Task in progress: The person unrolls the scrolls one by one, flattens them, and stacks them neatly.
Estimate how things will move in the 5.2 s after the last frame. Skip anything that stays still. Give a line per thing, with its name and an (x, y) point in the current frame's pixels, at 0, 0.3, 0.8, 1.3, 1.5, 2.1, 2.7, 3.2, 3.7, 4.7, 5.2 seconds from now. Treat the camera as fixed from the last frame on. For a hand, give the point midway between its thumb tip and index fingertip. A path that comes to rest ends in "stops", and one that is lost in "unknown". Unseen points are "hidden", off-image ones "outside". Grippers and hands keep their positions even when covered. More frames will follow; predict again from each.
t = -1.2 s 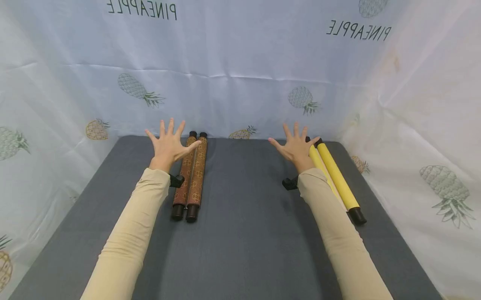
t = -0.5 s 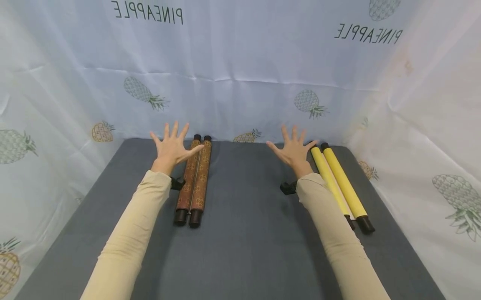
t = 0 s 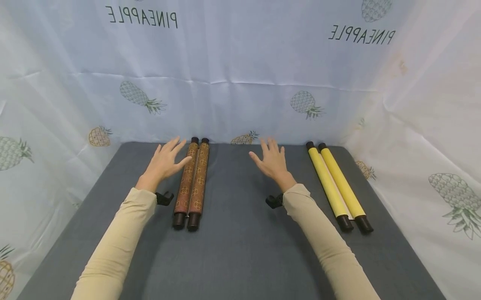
left hand: (185, 149) (185, 159) (180, 179) (183, 187) (183, 189) (176, 193) (175, 200) (169, 198) (163, 199) (156, 199) (157, 201)
right hand: (256, 145) (244, 155) (220, 177) (200, 190) (195, 192) (195, 195) (200, 200) (205, 197) (208, 201) (217, 196) (215, 198)

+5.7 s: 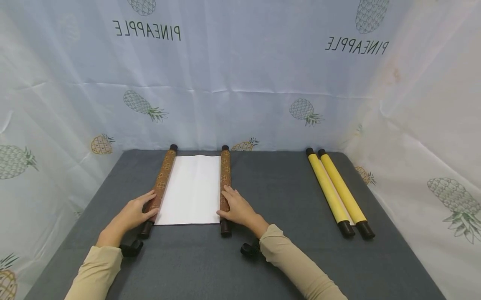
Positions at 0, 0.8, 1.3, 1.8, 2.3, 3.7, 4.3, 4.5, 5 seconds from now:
left hand: (154, 206) (148, 208) (146, 207) (145, 208) (141, 207) (140, 208) (138, 208) stops

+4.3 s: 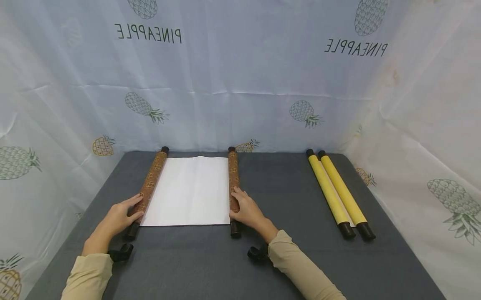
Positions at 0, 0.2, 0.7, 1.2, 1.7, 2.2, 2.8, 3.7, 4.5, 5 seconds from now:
left hand: (138, 209) (137, 209) (136, 209) (134, 209) (134, 208) (134, 210) (129, 209) (126, 211) (120, 213) (122, 213)
right hand: (230, 204) (231, 204) (234, 203) (235, 203) (233, 204) (232, 205) (235, 204) (239, 204) stops

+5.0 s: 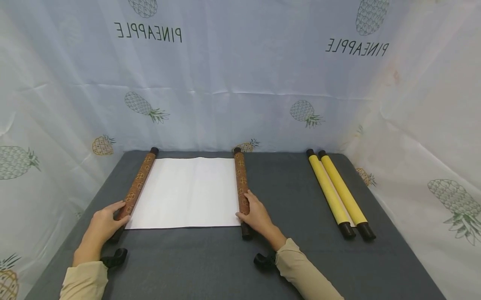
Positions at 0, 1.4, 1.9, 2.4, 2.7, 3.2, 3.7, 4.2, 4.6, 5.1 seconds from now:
left hand: (122, 213) (119, 214) (118, 212) (119, 213) (119, 213) (118, 213) (116, 213) (115, 213) stops
right hand: (240, 206) (242, 205) (242, 206) (243, 206) (246, 205) (249, 205) (250, 203) (251, 204) (252, 204) (255, 206)

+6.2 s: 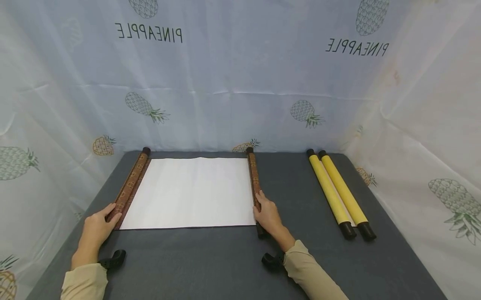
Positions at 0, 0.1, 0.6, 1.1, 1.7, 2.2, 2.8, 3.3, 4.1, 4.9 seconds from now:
right hand: (255, 202) (256, 202) (257, 203) (255, 203) (256, 205) (258, 205) (260, 204) (262, 204) (268, 204) (267, 205)

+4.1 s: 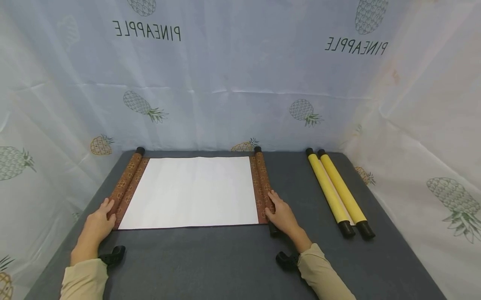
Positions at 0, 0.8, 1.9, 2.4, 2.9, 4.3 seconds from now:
left hand: (107, 209) (104, 210) (110, 207) (129, 207) (150, 208) (220, 209)
right hand: (268, 203) (266, 204) (268, 203) (278, 198) (297, 194) (360, 200)

